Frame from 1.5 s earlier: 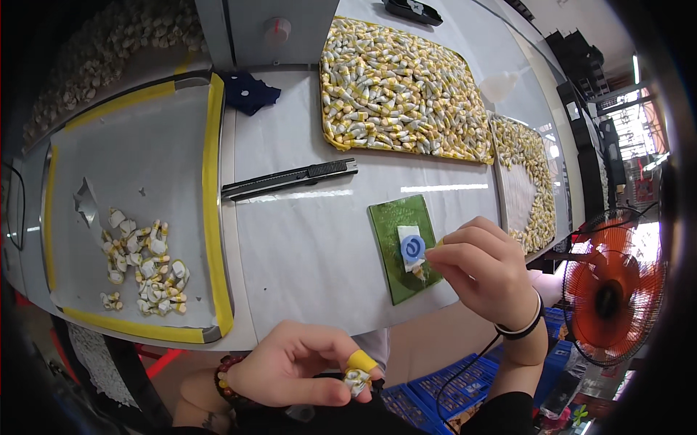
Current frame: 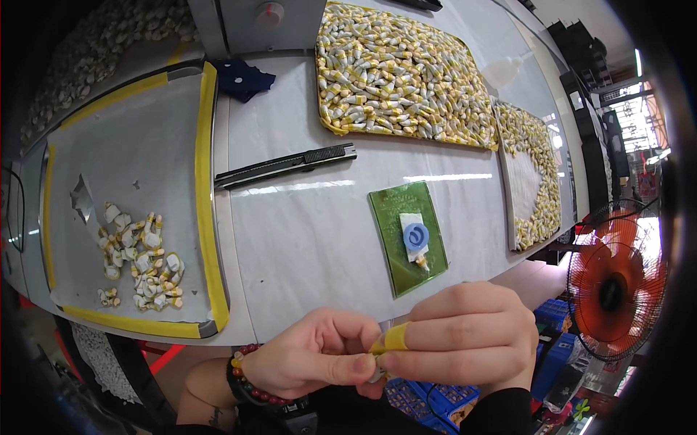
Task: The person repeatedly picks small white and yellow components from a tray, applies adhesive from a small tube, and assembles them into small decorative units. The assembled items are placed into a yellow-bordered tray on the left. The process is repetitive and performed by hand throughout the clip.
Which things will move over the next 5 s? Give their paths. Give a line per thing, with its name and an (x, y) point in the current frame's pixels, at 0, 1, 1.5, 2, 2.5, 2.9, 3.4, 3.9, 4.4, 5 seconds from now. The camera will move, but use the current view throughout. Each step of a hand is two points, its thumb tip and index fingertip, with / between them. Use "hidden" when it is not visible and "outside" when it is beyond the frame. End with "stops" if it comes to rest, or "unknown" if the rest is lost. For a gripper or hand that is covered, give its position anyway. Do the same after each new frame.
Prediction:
white and yellow figurine body: (377, 370) (360, 388) (354, 400) (353, 397) (350, 385) (362, 385) (368, 386) (377, 388) (362, 388) (198, 344)
small white and yellow figurine arm: hidden (379, 398) (373, 412) (375, 410) (370, 400) (385, 396) (389, 394) (394, 399) (372, 405) hidden
small white and yellow figurine arm: hidden hidden (527, 150) (432, 242) (417, 256) (398, 370) (382, 377) (389, 381) hidden hidden
left hand: (362, 360)/(383, 363) (367, 420)/(375, 371) (355, 431)/(372, 384) (351, 426)/(363, 380) (352, 409)/(360, 365) (371, 397)/(370, 369) (378, 394)/(370, 373) (376, 385)/(373, 365) (362, 404)/(366, 366) (212, 363)/(186, 313)
right hand: (407, 368)/(393, 360) (557, 163)/(559, 148) (530, 148)/(534, 145) (446, 258)/(443, 246) (440, 262)/(431, 253) (401, 359)/(413, 365) (386, 374)/(399, 369) (388, 386)/(405, 378) (381, 397)/(384, 379) (382, 393)/(379, 365)

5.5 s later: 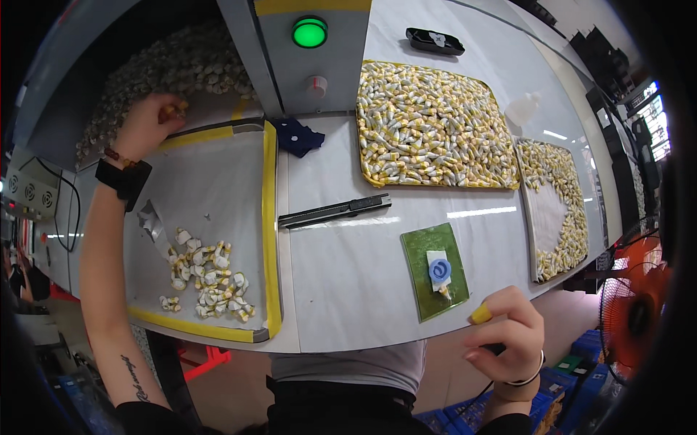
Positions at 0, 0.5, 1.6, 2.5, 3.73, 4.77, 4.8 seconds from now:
white and yellow figurine body: hidden (186, 96) (367, 392) (366, 372) (391, 374) (365, 370) (365, 371)
small white and yellow figurine arm: hidden hidden hidden (444, 284) hidden (375, 377) (376, 379)
left hand: (177, 121)/(179, 106) (178, 92)/(187, 91) (351, 402)/(387, 383) (352, 386)/(375, 364) (380, 364)/(397, 370) (351, 387)/(367, 356) (350, 388)/(368, 358)
right hand: (458, 353)/(465, 340) (517, 246)/(523, 232) (494, 166)/(493, 157) (465, 293)/(456, 274) (414, 366)/(395, 367) (546, 180)/(547, 178) (548, 179)/(548, 178)

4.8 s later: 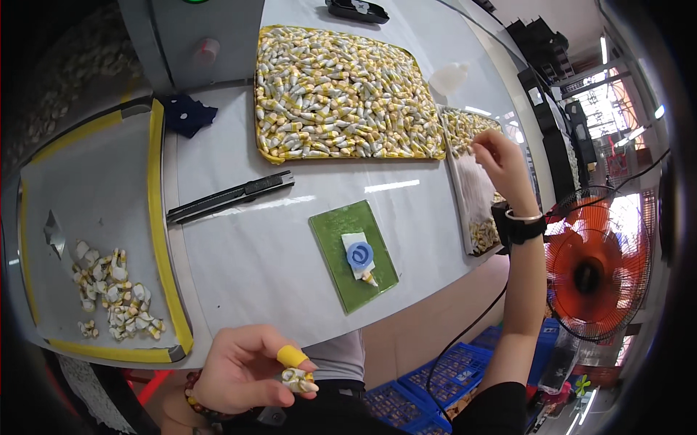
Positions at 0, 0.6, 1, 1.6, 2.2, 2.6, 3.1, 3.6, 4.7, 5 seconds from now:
white and yellow figurine body: (294, 380) (294, 389) (294, 389) (317, 394) (328, 385) (303, 387) (309, 392) (317, 395) (311, 385) (307, 380)
small white and yellow figurine arm: (309, 386) (311, 398) (314, 399) (340, 404) (349, 392) (325, 396) (332, 402) (341, 407) (325, 395) (320, 389)
small white and yellow figurine arm: (472, 147) (378, 254) (364, 269) (341, 383) (336, 376) (328, 381) (334, 386) (342, 390) hidden hidden
left hand: (284, 401)/(294, 364) (286, 412)/(297, 373) (301, 416)/(294, 372) (328, 406)/(315, 376) (333, 401)/(325, 375) (323, 414)/(291, 369) (329, 414)/(300, 372) (328, 407)/(317, 375) (281, 390)/(330, 366) (293, 384)/(322, 370)
right hand: (474, 148)/(474, 147) (388, 261)/(383, 248) (392, 274)/(376, 258) (344, 378)/(361, 380) (351, 378)/(342, 370) (377, 320)/(373, 364) (372, 335)/(376, 373) (369, 345)/(374, 377) (330, 385)/(343, 380) (333, 383)/(340, 388)

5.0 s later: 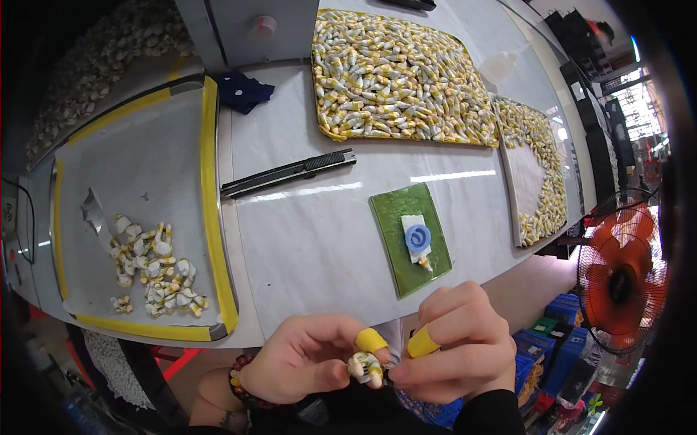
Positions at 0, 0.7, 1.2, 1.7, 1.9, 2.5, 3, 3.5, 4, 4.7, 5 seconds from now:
white and yellow figurine body: hidden hidden hidden hidden (338, 421) (335, 375) (341, 372) (343, 371) (371, 357) (390, 365) (391, 366)
small white and yellow figurine arm: hidden hidden hidden hidden hidden hidden (444, 243) (430, 242) hidden hidden hidden
left hand: (351, 370)/(376, 357) (146, 306)/(127, 267) (117, 78)/(125, 60) outside (328, 422)/(356, 416) (330, 392)/(353, 358) (309, 397)/(361, 353) (313, 392)/(362, 355) (344, 353)/(382, 342) (378, 347)/(387, 366) (384, 349)/(389, 366)
right hand: (384, 372)/(395, 377) (426, 355)/(440, 342) (466, 341)/(472, 331) (487, 154)/(486, 137) (464, 124)/(460, 110) (485, 141)/(479, 126) (457, 251)/(455, 242) (460, 256)/(442, 238) (447, 287)/(441, 275) (407, 352)/(407, 360) (417, 356)/(410, 358)

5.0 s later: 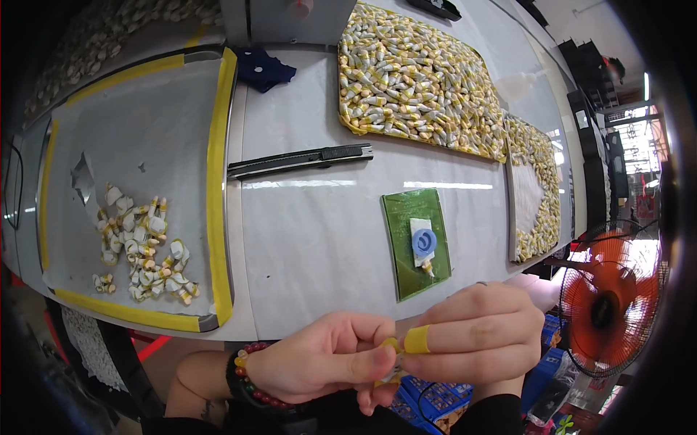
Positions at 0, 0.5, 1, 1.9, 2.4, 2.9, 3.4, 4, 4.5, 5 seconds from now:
white and yellow figurine body: (391, 368) (335, 381) (342, 377) (342, 375) (361, 388) (369, 389) (380, 367) (372, 380) (193, 335) (127, 145)
small white and yellow figurine arm: hidden (350, 393) (359, 388) (366, 389) (387, 397) (390, 400) (389, 380) (380, 394) hidden hidden
small white and yellow figurine arm: hidden hidden (527, 160) (428, 260) (387, 380) (384, 382) (392, 361) hidden hidden hidden
left hand: (386, 350)/(387, 367) (330, 400)/(348, 360) (330, 398)/(347, 359) (355, 410)/(339, 353) (370, 410)/(378, 369) (372, 405)/(373, 382) (381, 369)/(377, 347) (366, 397)/(368, 367) (198, 358)/(169, 319) (110, 54)/(113, 38)
right hand: (423, 358)/(415, 360) (542, 172)/(543, 155) (530, 165)/(529, 158) (445, 273)/(443, 262) (391, 367)/(418, 372) (386, 376)/(409, 376) (377, 362)/(407, 365) (387, 390)/(386, 377) (410, 401)/(426, 373) (460, 367)/(473, 348)

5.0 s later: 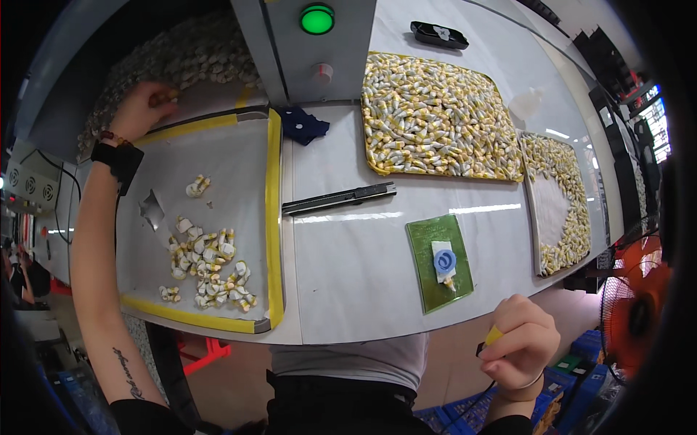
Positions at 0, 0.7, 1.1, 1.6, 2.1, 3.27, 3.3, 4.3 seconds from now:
white and yellow figurine body: hidden (308, 399) (331, 358) (347, 347) (356, 344) (395, 388) (397, 390) (340, 361)
small white and yellow figurine arm: hidden hidden hidden (455, 261) (449, 273) hidden hidden (343, 380)
left hand: (168, 105)/(168, 91) (307, 405)/(328, 396) (310, 337)/(354, 359) (324, 332)/(365, 350) (345, 346)/(372, 338) (377, 369)/(404, 384) (377, 369)/(404, 383) (328, 387)/(355, 347)
right hand: (470, 369)/(485, 353) (492, 165)/(491, 159) (500, 158)/(495, 150) (470, 266)/(467, 258) (475, 278)/(462, 267) (410, 360)/(408, 353) (410, 360)/(407, 356) (542, 181)/(547, 175)

